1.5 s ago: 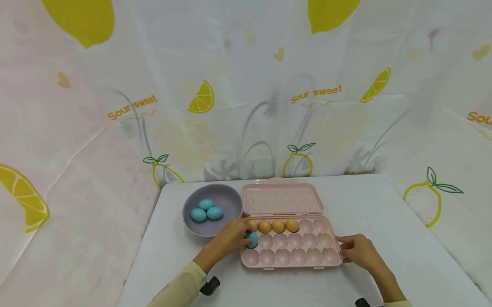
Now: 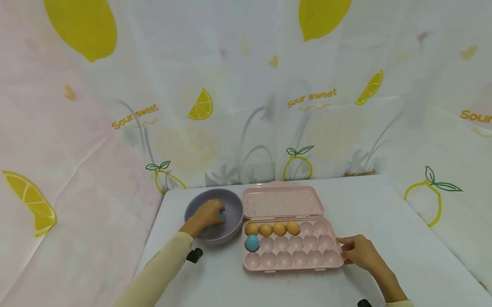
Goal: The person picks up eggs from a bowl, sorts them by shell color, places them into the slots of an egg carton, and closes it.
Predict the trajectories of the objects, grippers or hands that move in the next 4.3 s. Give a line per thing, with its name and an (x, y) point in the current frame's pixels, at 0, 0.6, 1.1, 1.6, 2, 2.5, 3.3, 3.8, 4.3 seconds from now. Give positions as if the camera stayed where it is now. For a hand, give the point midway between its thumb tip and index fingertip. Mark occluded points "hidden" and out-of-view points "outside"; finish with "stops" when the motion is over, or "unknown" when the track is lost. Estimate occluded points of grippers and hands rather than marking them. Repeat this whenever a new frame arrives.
blue egg: (221, 217) (221, 215) (220, 215) (220, 214) (223, 213) (236, 206) (253, 218) (266, 232) (267, 236)
left hand: (217, 220) (218, 220) (217, 221) (219, 220) (225, 217) (237, 208) (254, 220) (265, 234) (267, 238)

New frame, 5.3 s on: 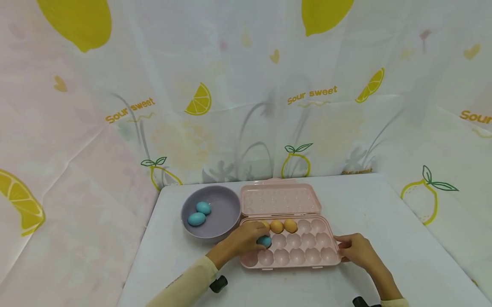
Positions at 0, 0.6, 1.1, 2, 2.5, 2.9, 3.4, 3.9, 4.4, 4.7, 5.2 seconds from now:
blue egg: (204, 207) (204, 207) (206, 208) (208, 209) (207, 204) (209, 204) (220, 200) (249, 208) (272, 226) (275, 228) (277, 233)
left hand: (264, 245) (257, 223) (215, 193) (204, 205) (201, 207) (205, 205) (221, 202) (249, 210) (272, 229) (274, 231) (276, 236)

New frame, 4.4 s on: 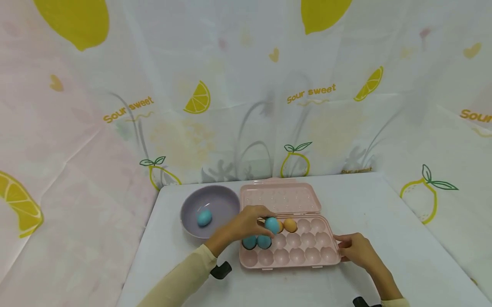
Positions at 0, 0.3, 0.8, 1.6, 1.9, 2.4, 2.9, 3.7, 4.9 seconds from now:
blue egg: (272, 226) (275, 228) (276, 232) (279, 239) stops
left hand: (271, 228) (274, 230) (276, 236) (279, 240) (277, 242) (276, 238) (254, 219) (209, 216) (205, 216)

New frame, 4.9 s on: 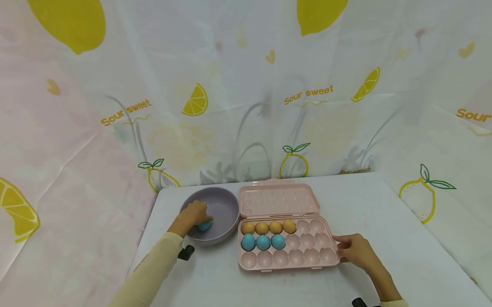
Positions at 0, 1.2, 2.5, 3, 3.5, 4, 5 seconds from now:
blue egg: (204, 225) (232, 200) (289, 236) (292, 239) stops
left hand: (204, 218) (231, 205) (291, 239) (293, 242) (293, 241) (281, 222) (234, 212)

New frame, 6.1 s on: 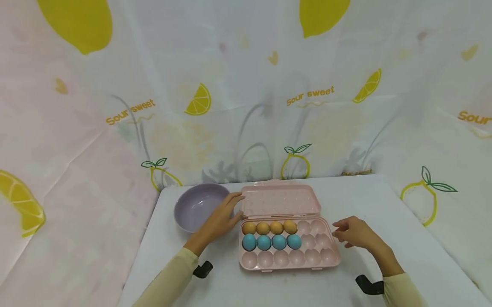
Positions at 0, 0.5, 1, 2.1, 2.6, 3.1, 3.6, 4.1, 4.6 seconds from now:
pink plastic egg carton: (285, 229) (285, 229) (286, 229) (285, 224) (287, 225) (286, 238) (285, 245) stops
left hand: (240, 205) (249, 191) (247, 188) (240, 178) (232, 177) (240, 210) (249, 257) (266, 266) (269, 265)
right hand: (330, 231) (311, 190) (311, 190) (316, 185) (325, 182) (327, 208) (315, 254) (305, 261) (306, 261)

